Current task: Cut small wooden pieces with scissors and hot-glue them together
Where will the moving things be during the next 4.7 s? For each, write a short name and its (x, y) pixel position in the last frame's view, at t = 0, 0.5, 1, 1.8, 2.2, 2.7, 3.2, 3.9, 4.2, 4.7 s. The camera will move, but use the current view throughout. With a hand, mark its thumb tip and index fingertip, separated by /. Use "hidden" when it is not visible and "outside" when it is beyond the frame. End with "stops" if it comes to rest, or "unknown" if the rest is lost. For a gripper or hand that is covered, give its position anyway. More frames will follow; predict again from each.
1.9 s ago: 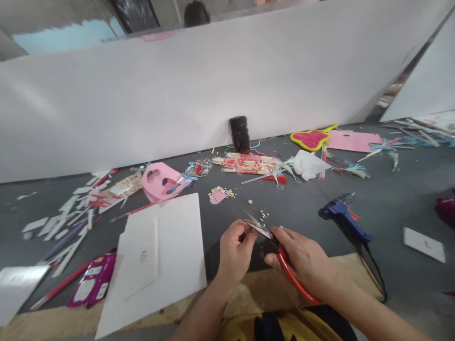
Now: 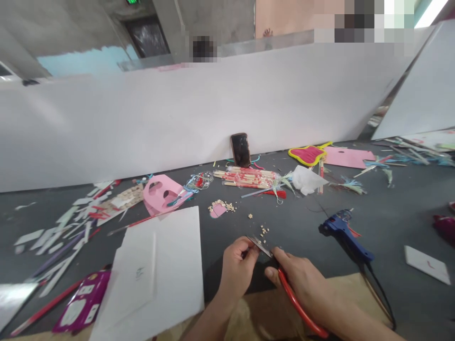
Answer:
scissors with red and yellow handles: (276, 263) (276, 264) (277, 261) (281, 254) (283, 251) (298, 246) (277, 264) (278, 268) stops
short wooden stick piece: (252, 246) (251, 245) (250, 246) (249, 246) (250, 241) (251, 236) (247, 246) stops
left hand: (258, 246)/(263, 255) (258, 243)/(263, 251) (256, 244)/(261, 250) (252, 244)/(254, 254) (260, 239)/(264, 236) (250, 237)/(252, 234) (255, 246)/(255, 248) (255, 244)/(258, 251) (256, 245)/(259, 251) (257, 245)/(259, 255)
right hand: (269, 268)/(275, 272) (268, 265)/(276, 274) (268, 276)/(271, 256) (276, 265)/(276, 234) (289, 253)/(280, 234) (294, 256)/(291, 232) (275, 276)/(268, 249) (270, 276)/(269, 256) (270, 280)/(269, 249) (270, 275)/(270, 258)

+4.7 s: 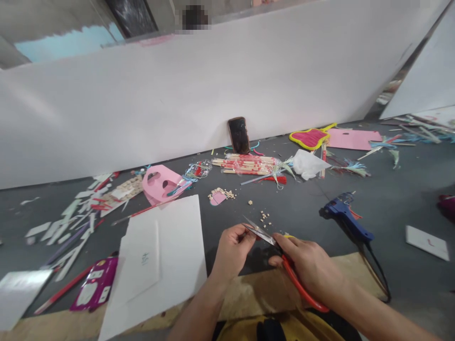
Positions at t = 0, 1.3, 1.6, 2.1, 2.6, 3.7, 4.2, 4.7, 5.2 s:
scissors with red and yellow handles: (280, 250) (280, 250) (280, 251) (281, 248) (282, 251) (308, 217) (310, 225) (306, 228) (287, 242)
left hand: (257, 230)/(260, 238) (258, 232)/(261, 235) (262, 237)/(266, 242) (262, 234)/(264, 235) (261, 234)/(266, 239) (263, 193)/(266, 191) (271, 190)/(271, 192) (260, 216)/(263, 216) (250, 224)/(252, 230)
right hand: (270, 257)/(270, 241) (269, 256)/(271, 239) (268, 260)/(270, 238) (273, 251)/(277, 248) (271, 257)/(272, 239) (305, 224)/(308, 209) (310, 232)/(309, 217) (307, 235)/(305, 218) (281, 260)/(280, 233)

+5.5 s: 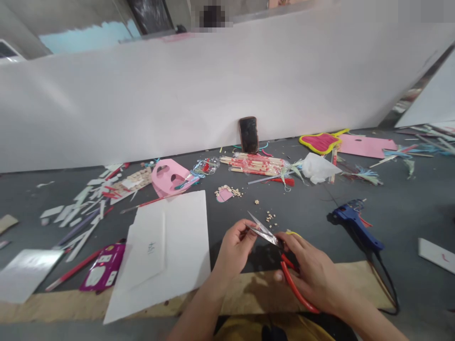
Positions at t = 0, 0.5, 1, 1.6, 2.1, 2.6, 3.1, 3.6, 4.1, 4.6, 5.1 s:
short wooden stick piece: (250, 228) (251, 233) (255, 229) (257, 236) (258, 230) (258, 228) (256, 231) (260, 228) (260, 232) (260, 229) (261, 233)
left hand: (257, 227)/(259, 232) (260, 233)/(262, 238) (261, 230)/(264, 235) (267, 234)/(270, 242) (265, 230)/(266, 235) (264, 228)/(268, 232) (262, 229)/(268, 234) (264, 226)/(270, 234) (266, 231)/(271, 235) (267, 229)/(270, 236) (271, 233)/(276, 238)
right hand: (278, 268)/(276, 237) (275, 265)/(271, 238) (276, 258)/(273, 244) (276, 262)/(274, 236) (279, 255)/(278, 241) (282, 253)/(279, 245) (275, 261)/(273, 233) (278, 250)/(281, 247) (276, 258)/(278, 234) (279, 250)/(282, 246) (279, 256)/(280, 235)

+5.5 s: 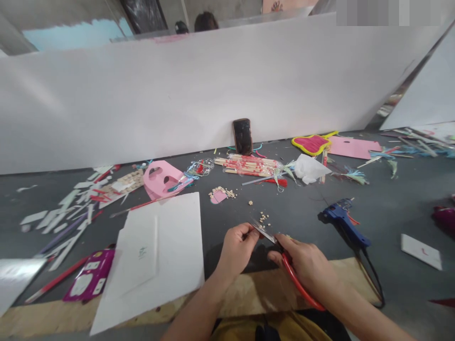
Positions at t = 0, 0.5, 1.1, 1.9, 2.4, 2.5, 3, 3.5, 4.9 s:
scissors with red and yellow handles: (280, 248) (280, 251) (281, 249) (281, 252) (282, 252) (282, 254) (279, 253) (279, 248) (295, 223)
short wooden stick piece: (253, 229) (252, 235) (256, 232) (254, 236) (255, 237) (255, 239) (255, 233) (252, 234) (209, 209)
left hand: (259, 230)/(263, 238) (262, 235)/(267, 239) (262, 232)/(266, 234) (262, 235)/(271, 239) (262, 236)/(269, 241) (263, 239)/(271, 245) (262, 233)/(267, 241) (260, 232)/(265, 238) (214, 211)/(216, 211)
right hand: (272, 251)/(273, 246) (270, 259)/(271, 238) (274, 252)/(276, 247) (274, 252)/(273, 247) (270, 266)/(272, 238) (270, 262)/(272, 239) (271, 254)/(274, 259) (267, 262)/(269, 233) (288, 225)/(292, 209)

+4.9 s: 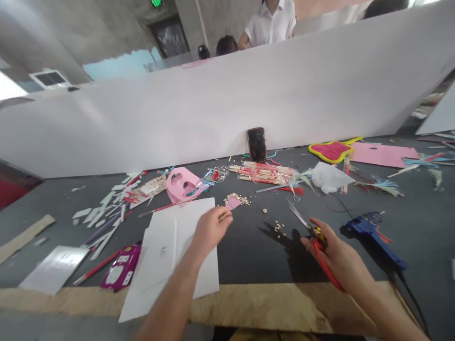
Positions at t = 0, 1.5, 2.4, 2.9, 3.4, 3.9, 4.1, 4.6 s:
scissors with red and yellow handles: (314, 236) (306, 260) (302, 266) (313, 259) (336, 259) (334, 259) (331, 260) (314, 263)
short wooden stick piece: (225, 215) (267, 231) (264, 234) (262, 234) (269, 231) (272, 228) (274, 226) (272, 231)
left hand: (229, 217)/(231, 217) (279, 236)/(273, 239) (280, 240)/(272, 246) (278, 236)/(273, 241) (272, 235)/(278, 232) (283, 233)/(288, 238) (291, 229)/(289, 233) (288, 234)/(285, 237)
right hand: (305, 237)/(310, 220) (298, 265)/(294, 242) (295, 271)/(292, 244) (302, 261)/(300, 241) (325, 261)/(324, 246) (327, 260)/(324, 245) (321, 263)/(320, 244) (308, 270)/(303, 243)

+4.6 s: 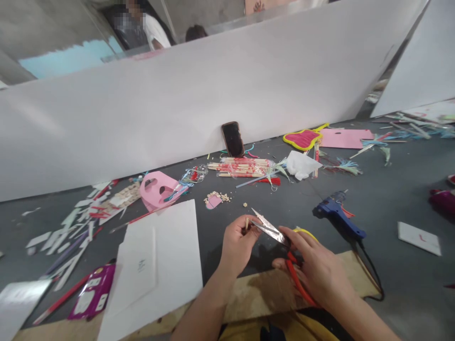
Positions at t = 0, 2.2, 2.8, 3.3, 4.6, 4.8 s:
scissors with red and yellow handles: (289, 246) hidden hidden (282, 231) (270, 254) (272, 255)
short wooden stick piece: (248, 224) hidden (227, 227) (230, 226) (231, 248) (233, 248)

